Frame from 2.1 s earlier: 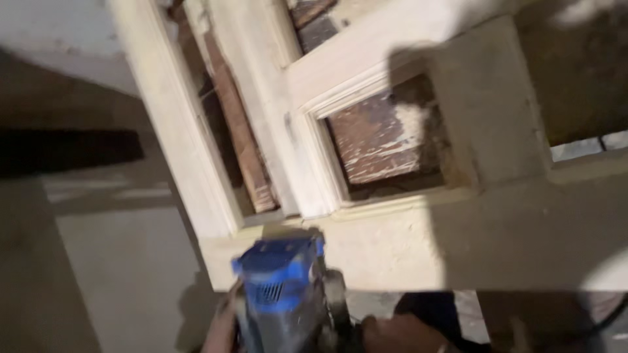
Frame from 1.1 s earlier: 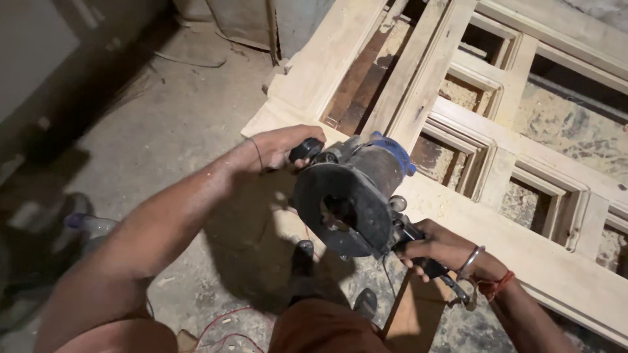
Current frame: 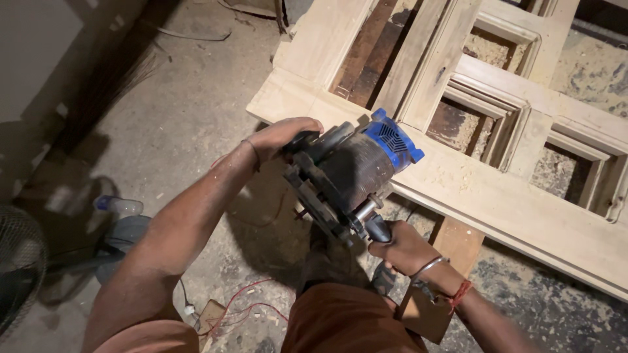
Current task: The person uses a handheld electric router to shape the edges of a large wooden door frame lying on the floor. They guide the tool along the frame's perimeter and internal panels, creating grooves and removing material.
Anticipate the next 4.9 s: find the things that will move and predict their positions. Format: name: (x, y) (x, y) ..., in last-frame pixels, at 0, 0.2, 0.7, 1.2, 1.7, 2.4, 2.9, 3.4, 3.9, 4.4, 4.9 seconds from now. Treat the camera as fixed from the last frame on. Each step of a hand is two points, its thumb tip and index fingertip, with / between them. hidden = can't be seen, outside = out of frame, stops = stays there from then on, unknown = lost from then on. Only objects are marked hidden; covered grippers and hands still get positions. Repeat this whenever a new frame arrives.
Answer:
blue and black electric router: (351, 176) (351, 175) (343, 175) (345, 172) (386, 5) outside outside outside outside outside outside
left hand: (316, 129)/(322, 138) (315, 128)/(321, 139) (311, 131)/(309, 144) (318, 125)/(316, 130) outside outside outside outside outside outside outside
right hand: (372, 249)/(382, 253) (371, 249)/(378, 252) (367, 255)/(375, 256) (374, 239)/(384, 236) (478, 33)/(484, 27) (433, 18)/(444, 0) (410, 19)/(418, 12) (405, 18)/(408, 10) (410, 19)/(417, 10) (406, 23)/(410, 18) (398, 27)/(404, 24)

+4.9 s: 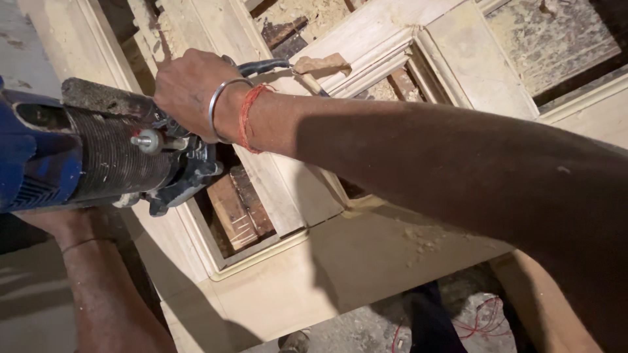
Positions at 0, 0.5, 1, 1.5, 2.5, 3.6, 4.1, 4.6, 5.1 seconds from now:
blue and black electric router: (106, 152) (98, 151) (92, 148) (92, 145) (89, 148) (81, 141) (84, 134) (87, 123) (91, 116)
left hand: (29, 156)/(31, 144) (28, 151)/(29, 139) (22, 162)/(38, 147) (26, 161)/(39, 142) (4, 160)/(28, 138) outside/(18, 130) (11, 137)/(19, 123) (22, 132)/(14, 129) (29, 132)/(33, 126)
right hand: (204, 110)/(204, 100) (199, 109)/(199, 101) (188, 110)/(188, 102) (189, 110)/(186, 100) (191, 109)/(188, 100) (190, 105)/(176, 88) (186, 92)/(175, 80) (191, 94)/(177, 77) (197, 89)/(186, 70)

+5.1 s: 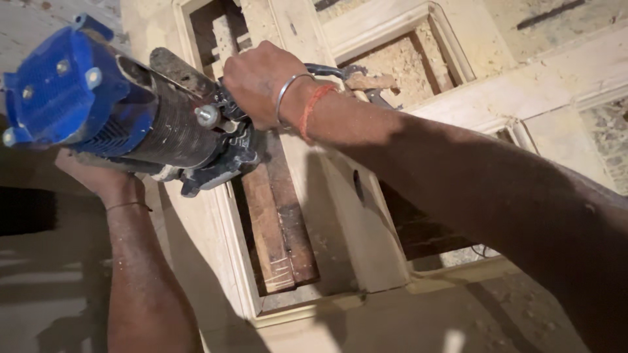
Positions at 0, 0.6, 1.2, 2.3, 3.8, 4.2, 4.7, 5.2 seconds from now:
blue and black electric router: (152, 118) (158, 116) (164, 112) (181, 108) (181, 99) (174, 95) stops
left hand: (87, 122)/(92, 116) (78, 131)/(89, 114) (84, 129)/(81, 109) (111, 112)/(119, 110) (98, 103)/(116, 113) (97, 97)/(112, 104) (105, 100)/(119, 106) (102, 99)/(116, 105)
right hand: (261, 111)/(255, 91) (266, 107)/(259, 82) (269, 106)/(257, 71) (269, 90)/(264, 63) (276, 74)/(266, 53) (262, 65)/(260, 49) (261, 75)/(257, 55) (256, 74)/(254, 53)

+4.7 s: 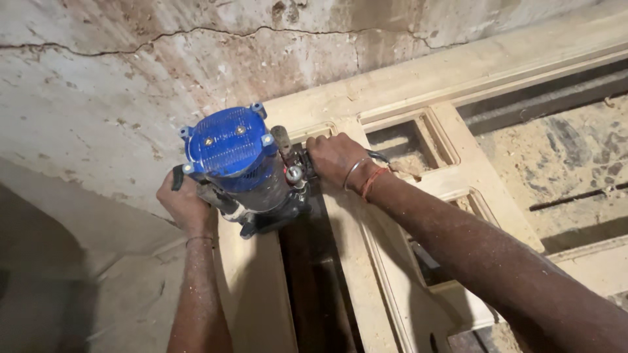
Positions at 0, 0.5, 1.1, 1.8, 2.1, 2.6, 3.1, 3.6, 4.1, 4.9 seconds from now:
right hand: (321, 167)/(321, 151) (316, 165)/(318, 149) (317, 162)/(317, 147) (317, 162)/(317, 148) (319, 179)/(322, 153) (315, 176)/(320, 149) (319, 172)/(319, 149) (327, 178)/(321, 151) (329, 177)/(323, 154) (332, 180)/(328, 157)

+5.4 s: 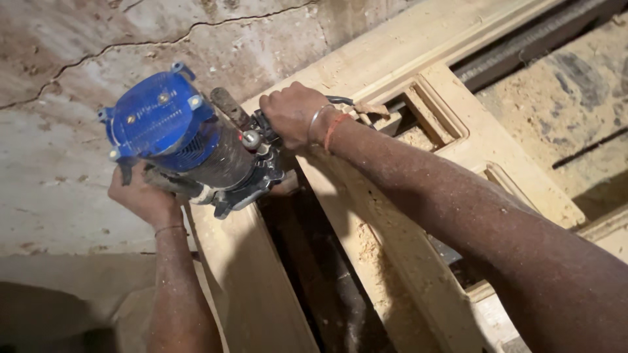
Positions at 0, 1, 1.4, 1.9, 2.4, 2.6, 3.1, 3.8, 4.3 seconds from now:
blue and black electric router: (194, 147) (207, 138) stops
left hand: (143, 155)/(146, 153) (136, 148)/(143, 151) (133, 148)/(140, 151) (130, 148)/(133, 150) (131, 148)/(136, 150) (127, 148)/(134, 151) (123, 149)/(130, 153) (116, 149)/(126, 152) (115, 150)/(125, 154)
right hand: (292, 135)/(279, 108) (284, 134)/(278, 102) (292, 129)/(281, 98) (272, 154)/(277, 102) (271, 154)/(280, 101) (268, 151)/(277, 101) (267, 143)/(273, 101) (284, 132)/(279, 101) (272, 137)/(274, 100)

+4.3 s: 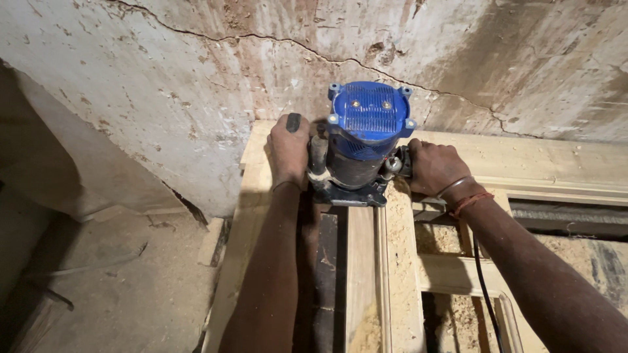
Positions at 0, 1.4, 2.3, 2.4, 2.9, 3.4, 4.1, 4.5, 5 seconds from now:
right hand: (398, 176)/(417, 152) (407, 175)/(418, 151) (403, 181)/(419, 155) (412, 175)/(419, 154) (416, 176)/(422, 155) (416, 175)/(421, 153) (414, 176)/(423, 151) (414, 174)/(425, 152) (403, 185)/(420, 159)

